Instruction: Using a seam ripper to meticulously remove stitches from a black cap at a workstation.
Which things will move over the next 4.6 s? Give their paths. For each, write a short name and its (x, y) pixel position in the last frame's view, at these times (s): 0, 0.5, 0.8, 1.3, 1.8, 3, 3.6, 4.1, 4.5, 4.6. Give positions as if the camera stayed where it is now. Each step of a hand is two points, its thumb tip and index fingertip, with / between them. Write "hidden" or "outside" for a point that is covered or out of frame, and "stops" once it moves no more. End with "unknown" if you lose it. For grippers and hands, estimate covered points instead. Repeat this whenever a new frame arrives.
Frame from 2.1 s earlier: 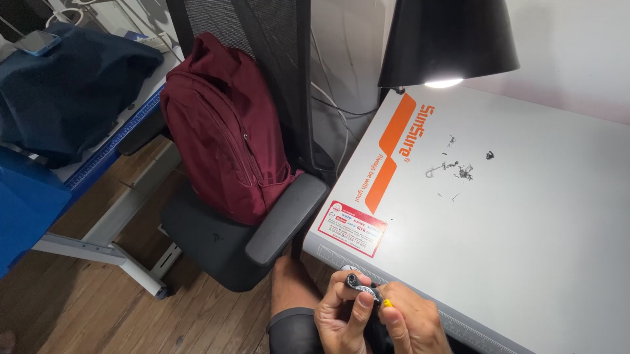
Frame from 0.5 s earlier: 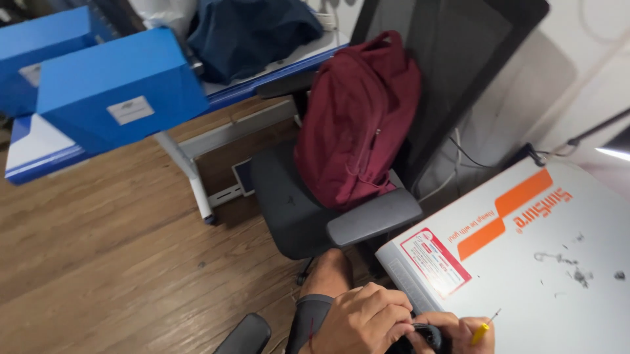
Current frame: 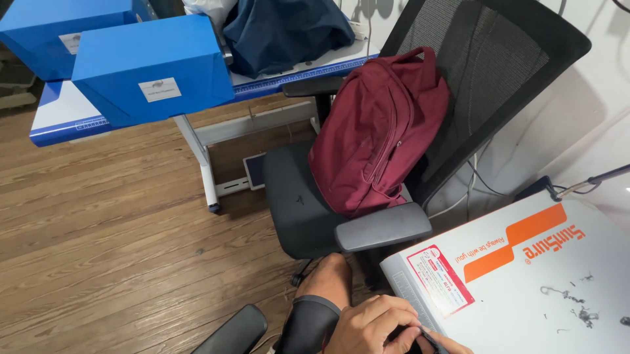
black cap: (417, 343) (416, 346) (427, 351) (434, 349) (448, 337) (397, 336) (383, 309) (380, 321) (382, 328) (384, 334)
yellow-handled seam ripper: (494, 351) outside (515, 344) outside outside (483, 327) (471, 339) (462, 338) (470, 344) (470, 342)
left hand: (417, 319)/(413, 319) (415, 327)/(414, 330) (437, 350)/(427, 336) (423, 332)/(422, 331) outside/(427, 343) (404, 278)/(395, 265) (425, 276)/(435, 265) (415, 299)/(426, 285) (420, 304)/(419, 285) (417, 306)/(422, 293)
right hand: (420, 341)/(426, 330) (449, 345)/outside (459, 333)/(485, 349) (477, 344)/outside (486, 327)/outside (432, 348)/(465, 347) (414, 338)/(450, 350) (404, 337)/(441, 349) (408, 339)/(447, 352) (410, 340)/(447, 351)

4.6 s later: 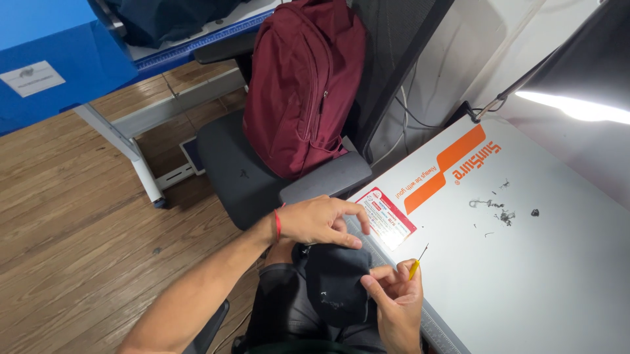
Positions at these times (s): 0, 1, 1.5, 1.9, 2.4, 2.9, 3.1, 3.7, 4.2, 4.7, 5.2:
black cap: (339, 280) (356, 323) (366, 333) (360, 327) (359, 330) (355, 328) (353, 324) (349, 328) (350, 335) outside (391, 351)
yellow-handled seam ripper: (415, 265) (432, 295) (433, 302) (437, 301) (424, 311) (414, 304) (407, 306) (406, 319) (418, 320) (405, 305) (474, 305)
left hand: (361, 247)/(366, 234) (369, 302)/(397, 292) (348, 308)/(355, 298) (358, 295)/(356, 291) (343, 324)/(362, 306) (338, 302)/(345, 304) (337, 302)/(347, 286) (335, 310)/(328, 303) (334, 328)/(328, 329) (374, 304)/(377, 297) (378, 303)/(380, 314)
right hand: (365, 278)/(398, 278) (385, 304)/(410, 307) (373, 317)/(406, 315) (376, 315)/(414, 317) (373, 318)/(402, 319) (363, 318)/(395, 319) (364, 317)/(388, 317) (367, 314)/(386, 317) (375, 317)/(401, 332) (354, 349)/(385, 321) (439, 338)/(458, 325)

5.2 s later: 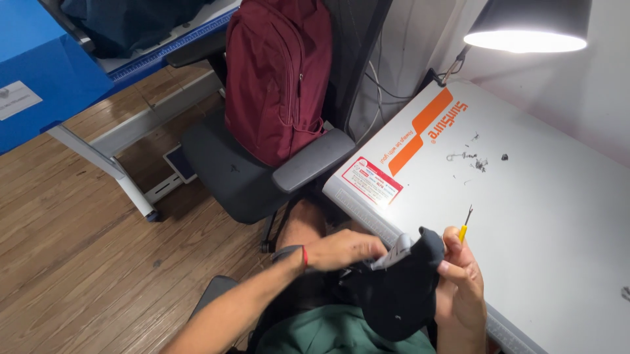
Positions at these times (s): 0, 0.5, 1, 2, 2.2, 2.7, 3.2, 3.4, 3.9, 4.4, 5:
black cap: (399, 287) (375, 272) (333, 258) (332, 278) (330, 276) (334, 277) (349, 268) (341, 247) (341, 256) (350, 268) (355, 265)
yellow-handled seam ripper: (463, 231) (452, 234) (406, 238) (402, 238) (400, 234) (414, 241) (429, 279) (443, 276) (436, 258) (438, 252) (419, 274)
left hand: (381, 248)/(384, 262) (379, 252)/(382, 232) (350, 202)/(348, 210) (353, 270)/(362, 228) (354, 263)/(363, 230) (356, 258)/(352, 248) (354, 262)/(365, 254) (356, 276)/(370, 274) (364, 317)/(370, 281) (373, 272)/(368, 265) (375, 263)/(371, 258)
right hand: (437, 264)/(453, 252) (411, 254)/(439, 250) (370, 278)/(397, 258) (360, 264)/(392, 255) (366, 259)/(392, 252) (361, 261)/(397, 256) (374, 267)/(398, 279) (387, 272)/(423, 285) (381, 274)/(414, 272) (383, 270)/(418, 267) (421, 280)/(391, 274)

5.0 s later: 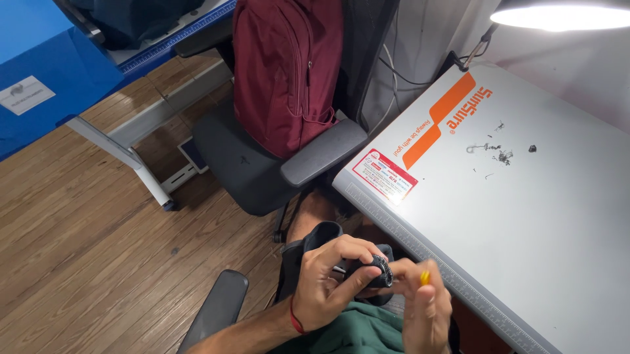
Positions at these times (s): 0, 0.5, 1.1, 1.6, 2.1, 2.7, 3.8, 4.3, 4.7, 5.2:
black cap: (356, 267) (369, 262) (378, 262) (379, 258) (379, 255) (378, 263) (391, 259) (390, 259) (389, 262) (373, 262)
yellow-handled seam ripper: (425, 278) (406, 288) (405, 280) (464, 268) (461, 261) (431, 230) (413, 276) (407, 270) (457, 261) (445, 242)
left hand: (376, 269)/(372, 263) (384, 265)/(378, 260) (392, 266)/(390, 262) (391, 263)/(398, 261) (391, 251)/(390, 247) (394, 253)/(393, 255) (393, 249)/(391, 252) (405, 256)/(401, 257) (398, 252)/(396, 252) (380, 255)/(376, 253)
right hand: (427, 286)/(396, 276) (410, 288)/(372, 296) (410, 283)/(377, 283) (414, 275)/(436, 279) (395, 265)/(438, 266) (401, 259)/(420, 253) (419, 275)/(393, 300) (415, 273)/(394, 299) (418, 271)/(428, 273) (389, 266)/(426, 259)

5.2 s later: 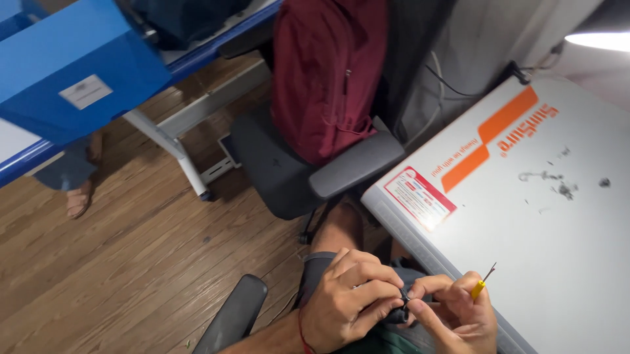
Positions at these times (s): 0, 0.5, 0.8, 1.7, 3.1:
black cap: (394, 300) (382, 293) (385, 306) (398, 304) (409, 293)
yellow-handled seam ripper: (479, 287) (467, 269) (457, 264) (428, 332) (504, 324)
left hand: (401, 297)/(397, 293) (392, 293)/(388, 289) (396, 302)/(392, 298) (413, 308)/(401, 299) (414, 305)/(415, 298)
right hand: (412, 303)/(455, 303) (406, 289)/(445, 284) (407, 293)/(435, 280) (436, 329)/(409, 351) (420, 313)/(471, 325)

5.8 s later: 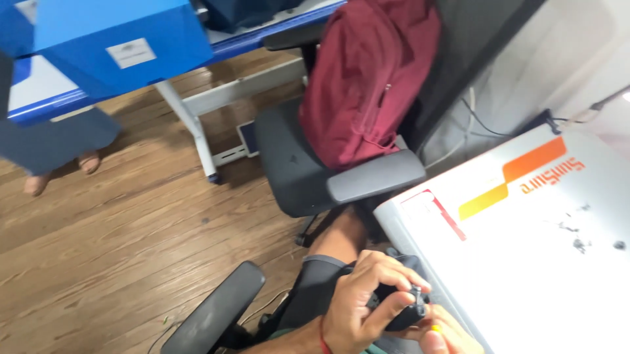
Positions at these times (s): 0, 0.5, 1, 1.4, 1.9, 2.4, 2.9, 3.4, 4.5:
black cap: (402, 300) (425, 296) (422, 303) (424, 304) (420, 298) (411, 297) (416, 298) (415, 303) (403, 303)
yellow-handled seam ripper: (434, 327) (441, 324) (438, 327) (439, 319) (508, 333) (498, 311) (502, 304) (493, 295) (470, 276)
left hand: (410, 296)/(408, 293) (430, 289)/(429, 290) (425, 296)/(431, 298) (426, 301)/(435, 302) (426, 300)/(429, 295) (422, 288)/(418, 289) (426, 292)/(424, 290) (422, 293)/(420, 288) (418, 286)/(419, 287)
right hand: (428, 334)/(394, 335) (439, 328)/(404, 330) (439, 327)/(402, 333) (446, 323)/outside (426, 316)/(476, 332) (428, 308)/(471, 316) (432, 309)/(474, 305) (428, 302)/(469, 307) (420, 290)/(449, 292)

